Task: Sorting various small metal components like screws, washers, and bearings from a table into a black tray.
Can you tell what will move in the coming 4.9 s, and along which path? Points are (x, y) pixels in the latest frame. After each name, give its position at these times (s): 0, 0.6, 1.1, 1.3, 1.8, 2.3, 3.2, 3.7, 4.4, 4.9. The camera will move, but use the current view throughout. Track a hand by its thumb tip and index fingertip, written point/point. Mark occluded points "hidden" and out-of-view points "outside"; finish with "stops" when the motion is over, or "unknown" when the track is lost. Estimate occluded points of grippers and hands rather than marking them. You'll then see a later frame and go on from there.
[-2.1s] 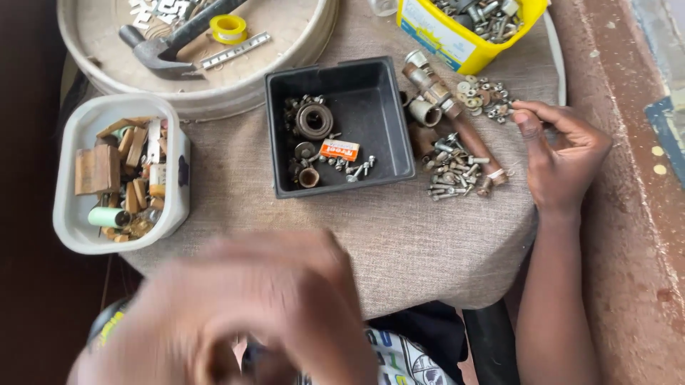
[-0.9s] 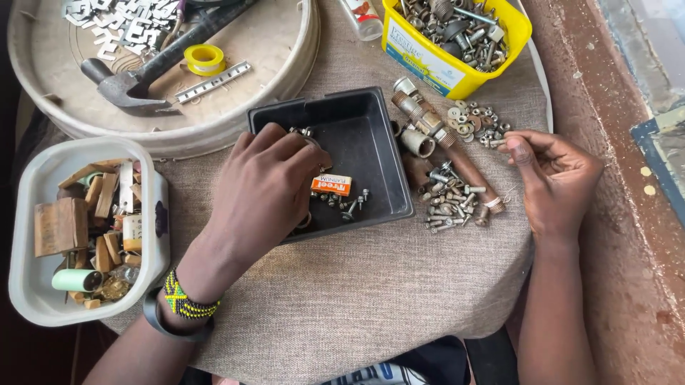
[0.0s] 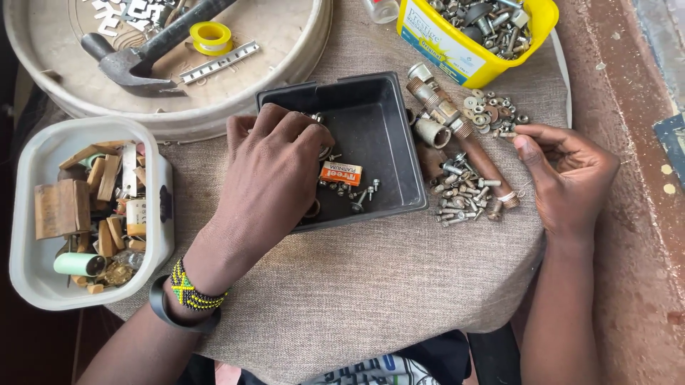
short silver bolt: (506, 135) (504, 135) (505, 135) (506, 141) (502, 155) (497, 161) (494, 158) (493, 159) (488, 169) hidden
left hand: (311, 163)/(327, 146) (321, 158)/(330, 154) (322, 160)/(330, 157) (322, 160)/(331, 158) (320, 160)/(332, 148) (316, 154)/(323, 118) (324, 153)/(319, 120) (325, 153)/(321, 121) (332, 164)/(321, 121) (317, 135)/(314, 109)
right hand: (518, 134)/(521, 128) (518, 136)/(521, 129) (520, 136)/(521, 129) (522, 137)/(522, 134) (515, 154)/(519, 151) (508, 156)/(516, 155) (508, 154)/(515, 156) (507, 154)/(515, 154) (503, 170)/(511, 165) (522, 153)/(524, 160)

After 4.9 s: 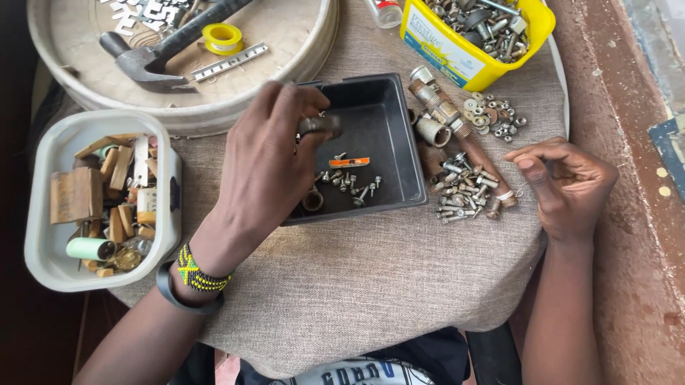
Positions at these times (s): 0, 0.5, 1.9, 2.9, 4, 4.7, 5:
round metal ball bearing: (319, 126) (346, 157) (362, 131) (360, 120) stops
small orange and white Treet blade box: (349, 163) (354, 178) stops
small silver screw with washer: hidden hidden hidden (340, 117) (333, 109) (327, 107) (338, 100)
left hand: (322, 132)/(320, 105) (342, 157)/(345, 151) (293, 145)/(310, 122) (335, 126)/(334, 119) (308, 109)/(322, 110) (312, 109)/(318, 110) (320, 107)/(320, 107)
right hand: (520, 153)/(522, 160) (436, 172)/(438, 170) (365, 120)/(358, 114) (341, 115)/(328, 109) (341, 114)/(340, 108) (331, 115)/(330, 98) (337, 112)/(338, 94)

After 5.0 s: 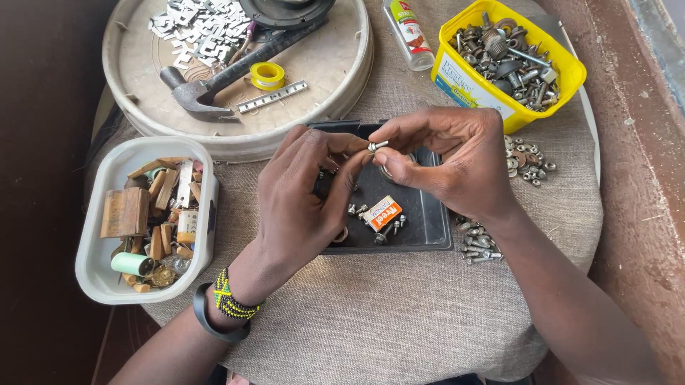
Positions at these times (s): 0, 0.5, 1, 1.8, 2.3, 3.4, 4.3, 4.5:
small silver screw with washer: (377, 145) (370, 150) (369, 147) (369, 153) (368, 157) (371, 151) (367, 146) (366, 142)
left hand: (361, 152)/(361, 152) (357, 154)/(362, 148) (362, 150)/(358, 146) (358, 163)/(358, 163) (361, 175)/(354, 172) (373, 158)/(369, 135) (368, 152)/(361, 132) (368, 149)/(361, 141)
right hand: (374, 155)/(375, 138) (376, 154)/(374, 146) (373, 151)/(373, 138) (378, 154)/(373, 156) (375, 158)/(371, 152) (380, 144)/(384, 141) (382, 136)/(377, 144) (379, 135)/(377, 143)

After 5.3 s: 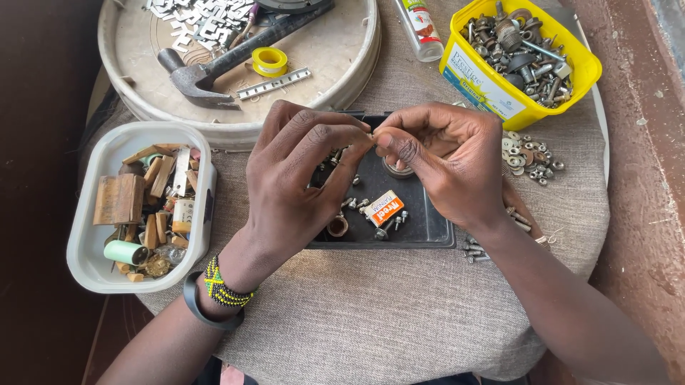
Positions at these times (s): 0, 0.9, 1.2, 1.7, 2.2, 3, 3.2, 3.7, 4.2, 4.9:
small silver screw with washer: (370, 136) (368, 131) (366, 137) (360, 133) (371, 137) (375, 132) (380, 127) (393, 119) (383, 136) (377, 135)
left hand: (368, 137)/(367, 136) (365, 136)/(359, 134) (363, 138)/(363, 136) (355, 132)/(354, 132) (366, 139)/(363, 138) (369, 134)/(365, 132) (376, 130)/(371, 127) (381, 119)/(386, 113) (375, 135)/(377, 130) (364, 134)/(366, 137)
right hand: (382, 132)/(380, 137) (382, 128)/(380, 133) (375, 134)/(377, 139) (379, 134)/(373, 128) (376, 136)/(376, 134) (382, 129)/(382, 134) (386, 122)/(388, 128) (398, 110)/(396, 118) (390, 139)/(386, 129) (383, 135)/(377, 135)

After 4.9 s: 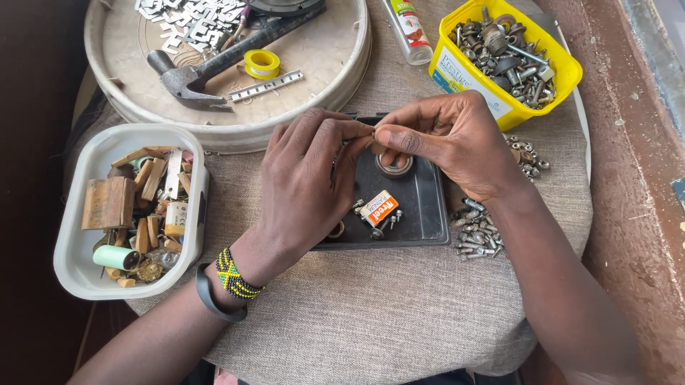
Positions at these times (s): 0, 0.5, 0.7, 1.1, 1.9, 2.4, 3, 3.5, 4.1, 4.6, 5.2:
left hand: (361, 133)/(363, 136) (367, 136)/(368, 136) (367, 133)/(362, 133) (375, 140)/(369, 136) (371, 140)/(371, 129) (381, 141)/(371, 136) (374, 155)/(374, 138) (375, 161)/(359, 157) (358, 137)/(343, 160) (366, 146)/(361, 149) (369, 143)/(365, 155)
right hand: (379, 134)/(373, 134) (384, 137)/(378, 137) (386, 136)/(375, 126) (384, 141)/(381, 135) (388, 141)/(379, 132) (390, 140)/(380, 137) (387, 150)/(380, 155) (382, 154)/(372, 157) (368, 153)/(365, 140) (368, 151)/(374, 134) (375, 145)/(381, 134)

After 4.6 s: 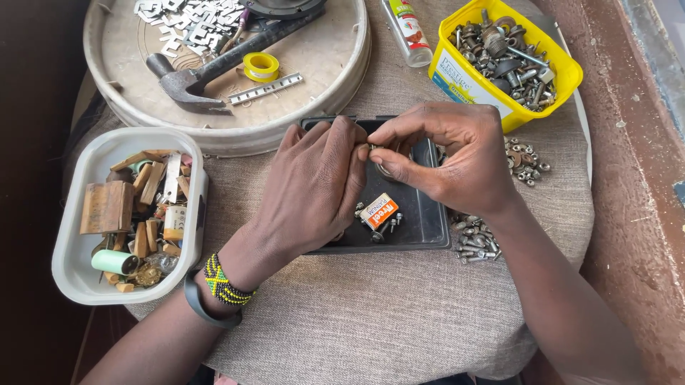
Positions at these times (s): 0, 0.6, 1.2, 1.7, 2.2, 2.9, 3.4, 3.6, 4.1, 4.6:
left hand: (365, 151)/(360, 154) (367, 148)/(364, 160) (364, 150)/(356, 168) (362, 145)/(351, 171) (374, 155)/(370, 149) (365, 146)/(351, 180) stops

